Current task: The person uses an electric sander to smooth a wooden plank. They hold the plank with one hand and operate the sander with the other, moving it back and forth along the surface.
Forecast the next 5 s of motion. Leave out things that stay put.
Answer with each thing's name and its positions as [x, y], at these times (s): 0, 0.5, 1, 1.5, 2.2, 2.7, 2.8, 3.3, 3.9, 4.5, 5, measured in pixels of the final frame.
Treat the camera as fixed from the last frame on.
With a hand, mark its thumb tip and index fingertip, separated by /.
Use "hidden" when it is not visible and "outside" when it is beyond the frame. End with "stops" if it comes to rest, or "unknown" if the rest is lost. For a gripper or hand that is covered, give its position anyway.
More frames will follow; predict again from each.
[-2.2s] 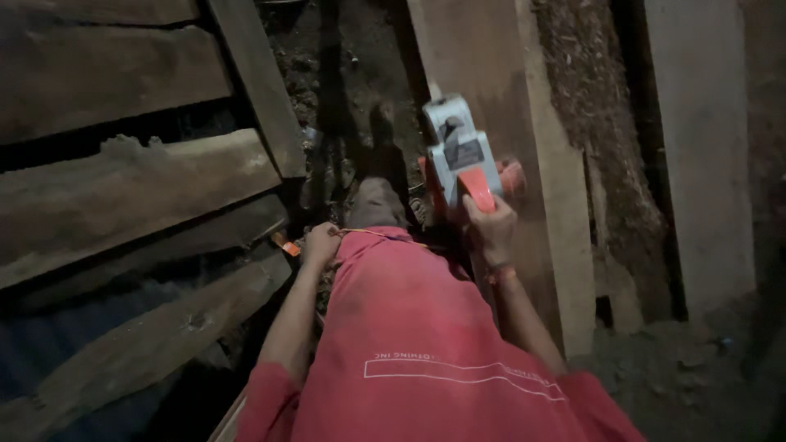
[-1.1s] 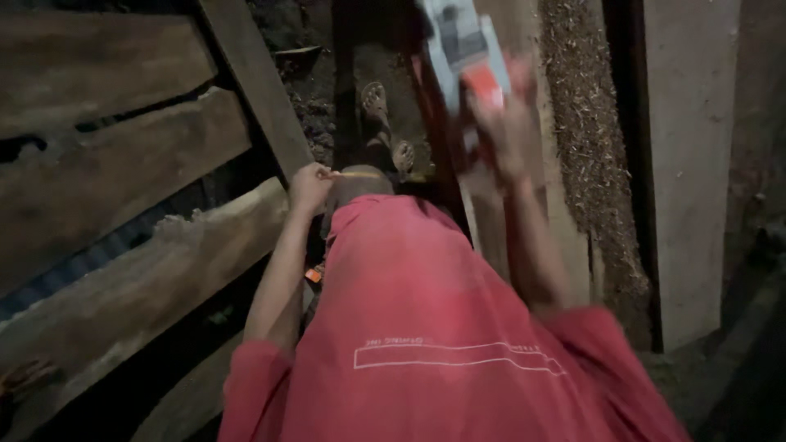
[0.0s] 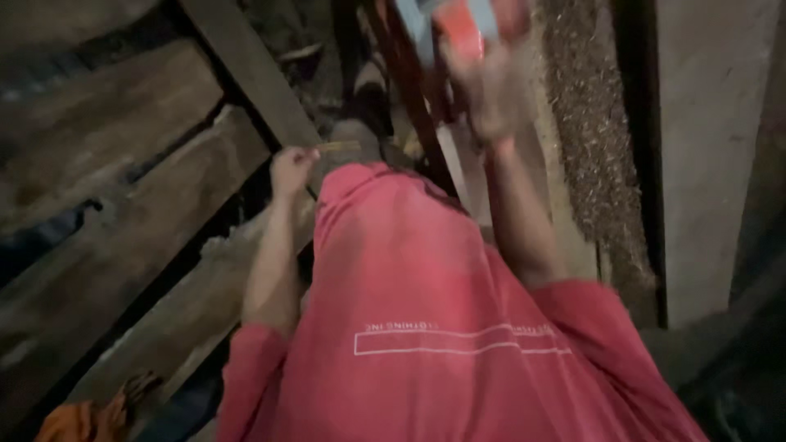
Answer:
grey and orange electric planer: [454, 15] [487, 63] [520, 201] [493, 3] [548, 174] [546, 148] [555, 121] outside [538, 139] [528, 160] outside
thin yellow and red power cord: [334, 147] [356, 147] [416, 202] [360, 108] [434, 179] [432, 153] [426, 138] [371, 59] [408, 139] [400, 160] [343, 92]
left hand: [318, 156]/[309, 162] [343, 146]/[332, 145] [400, 200]/[397, 190] [333, 112]/[327, 119] [411, 163]/[405, 156] [410, 146]/[401, 140] [403, 130]/[393, 127] [347, 66]/[340, 76] [384, 139]/[372, 140] [383, 154]/[375, 151] [330, 109]/[321, 114]
right hand: [447, 45]/[461, 44] [491, 101]/[500, 92] [521, 240]/[529, 237] [492, 55]/[511, 57] [541, 208]/[559, 201] [541, 182]/[553, 184] [547, 156]/[556, 158] outside/[557, 3] [523, 172]/[537, 160] [519, 189]/[527, 189] outside

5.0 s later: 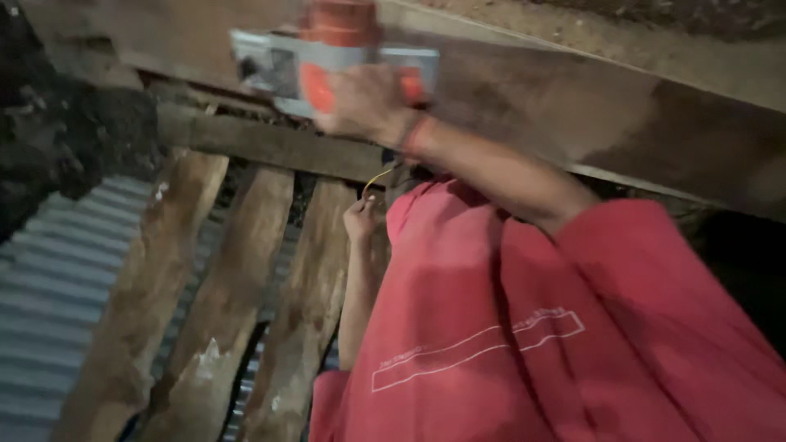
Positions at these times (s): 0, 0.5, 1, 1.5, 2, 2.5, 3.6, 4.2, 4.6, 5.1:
grey and orange electric planer: [322, 68] [570, 133] [517, 103] [355, 40] [463, 111] [585, 149] [518, 128] [636, 158] [517, 135] [660, 186]
thin yellow and red power cord: [375, 179] [468, 178] [463, 182] [393, 175] [426, 188] [498, 191] [455, 190] [518, 193] [448, 196] [550, 204]
left hand: [375, 199]/[375, 205] [449, 184]/[444, 179] [433, 193]/[427, 191] [375, 184]/[374, 179] [408, 197]/[407, 192] [471, 196]/[468, 191] [439, 197]/[435, 193] [495, 201]/[487, 199] [426, 209]/[422, 206] [528, 208]/[523, 205]
right hand: [324, 109]/[338, 92] [578, 168]/[595, 145] [531, 136]/[553, 122] [348, 85]/[363, 44] [461, 151]/[479, 125] [601, 183]/[624, 173] [522, 168]/[537, 147] [649, 195]/[671, 188] [512, 171]/[531, 154] [680, 220]/[699, 205]

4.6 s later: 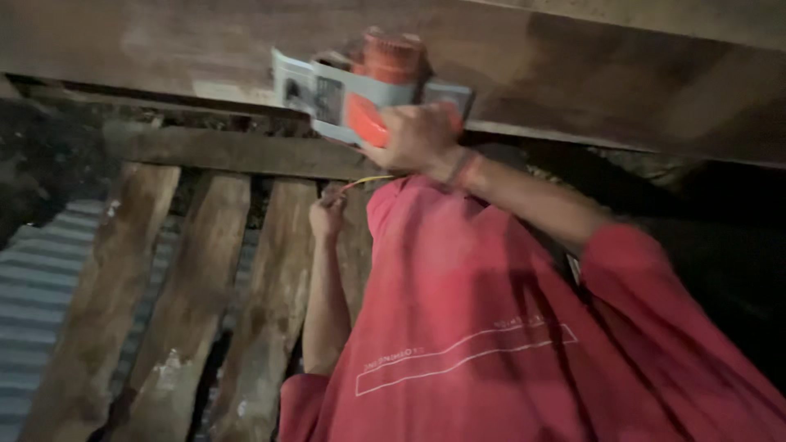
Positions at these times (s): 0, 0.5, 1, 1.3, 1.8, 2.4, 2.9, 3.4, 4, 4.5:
grey and orange electric planer: [360, 101] [546, 142] [460, 135] [357, 117] [611, 57] [514, 24] [379, 15] [630, 63] [369, 2] [178, 3]
thin yellow and red power cord: [366, 180] [467, 177] [423, 176] [385, 182] [533, 145] [532, 154] [528, 149] [569, 160] [511, 137] [402, 141]
left hand: [343, 196]/[341, 194] [445, 184]/[441, 181] [396, 187]/[391, 184] [365, 195]/[362, 191] [483, 165]/[478, 162] [493, 169]/[482, 156] [489, 162]/[490, 155] [514, 171]/[508, 170] [458, 162]/[457, 156] [378, 169]/[374, 164]
right hand: [363, 140]/[383, 121] [570, 175]/[589, 157] [485, 166]/[502, 150] [380, 148]/[394, 126] [643, 100]/[665, 72] [550, 57]/[576, 39] [401, 59]/[423, 36] [650, 102]/[670, 75] [407, 39]/[427, 19] [196, 7]/outside

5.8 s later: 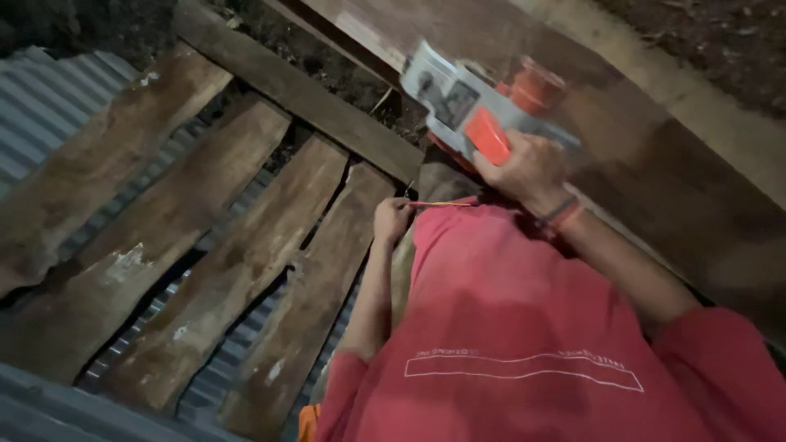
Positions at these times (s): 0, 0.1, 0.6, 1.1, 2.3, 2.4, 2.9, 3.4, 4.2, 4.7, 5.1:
grey and orange electric planer: [476, 113] [441, 77] [421, 87] [677, 174] [691, 231] [689, 227] [587, 130] [606, 100] [693, 73] [647, 33] [755, 152]
thin yellow and red power cord: [437, 204] [420, 192] [404, 191] [487, 182] [576, 234] [575, 234] [494, 186] [472, 157] [533, 177] [561, 191] [585, 203]
left hand: [411, 202]/[411, 199] [395, 201]/[396, 199] [378, 193]/[382, 189] [548, 201]/[543, 195] [540, 225]/[535, 220] [539, 225]/[533, 220] [469, 185]/[461, 180] [446, 162]/[438, 159] [521, 182]/[512, 181] [529, 169]/[532, 153] [551, 190]/[548, 183]
right hand: [476, 150]/[503, 150] [437, 121]/[461, 118] [425, 135]/[442, 115] [707, 213]/[727, 203] [707, 274]/[729, 268] [707, 270]/[730, 264] [595, 169]/[618, 159] [593, 145]/[617, 129] [682, 124]/[712, 132] [621, 88]/[643, 82] [747, 192]/[767, 199]

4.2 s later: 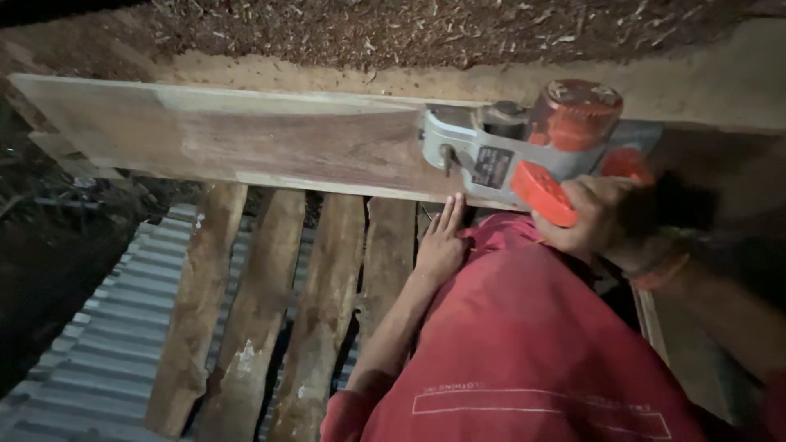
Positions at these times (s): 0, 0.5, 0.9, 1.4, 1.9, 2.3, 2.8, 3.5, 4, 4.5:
grey and orange electric planer: [528, 153] [458, 154] [647, 183] [491, 171] [460, 185] [739, 185] [565, 164] [469, 189] [566, 212] [364, 193]
thin yellow and red power cord: [481, 233] [511, 240] [536, 245] [472, 242] [455, 238] [612, 246] [518, 232] [486, 231] [504, 241] [484, 237]
left hand: [470, 246]/[465, 244] [468, 238]/[467, 217] [495, 250]/[493, 241] [442, 244]/[437, 243] [431, 248]/[428, 242] [560, 257]/[553, 247] [484, 251]/[480, 243] [458, 250]/[453, 247] [487, 248]/[489, 242] [453, 253]/[452, 247]
right hand: [540, 206]/[570, 206] [460, 211]/[481, 191] [651, 232]/[683, 225] [503, 216]/[522, 195] [459, 226]/[473, 203] [757, 229]/outside [579, 207]/[608, 182] [502, 222]/[525, 205] [611, 251]/[627, 235] [397, 217]/[409, 188]

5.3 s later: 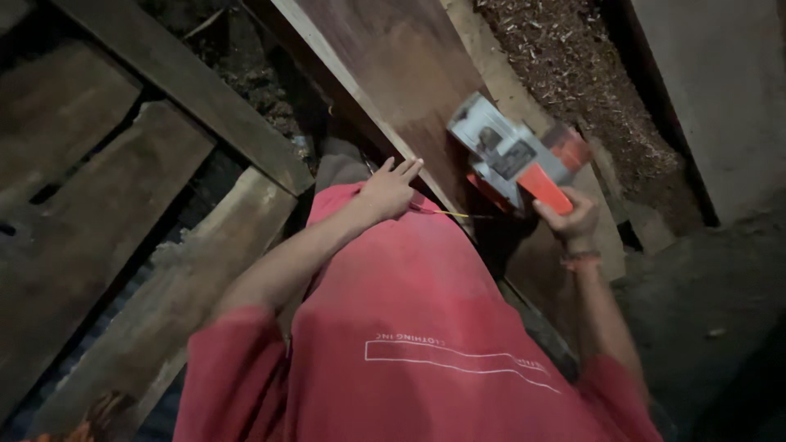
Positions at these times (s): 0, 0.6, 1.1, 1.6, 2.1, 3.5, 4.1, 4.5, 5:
grey and orange electric planer: [516, 160] outside [439, 18] [518, 145] [429, 18] [358, 63] [535, 288] [508, 248] [391, 110]
thin yellow and red power cord: [445, 212] [452, 187] [430, 204] [459, 229] [448, 214] [282, 187] [474, 284] [419, 245] [306, 197]
left hand: [402, 206]/[399, 201] [404, 189]/[400, 188] [389, 197]/[387, 191] [416, 219]/[415, 213] [409, 207]/[408, 204] [272, 202]/[266, 200] [456, 273]/[448, 262] [397, 240]/[386, 233] [291, 210]/[285, 211]
right hand: [536, 200]/[549, 192] [405, 19]/[426, 7] [451, 64]/[469, 56] [540, 183]/[554, 175] [446, 55]/[460, 44] [334, 102]/[352, 94] [535, 316]/[544, 311] [503, 277]/[517, 277] [372, 139]/[389, 132]

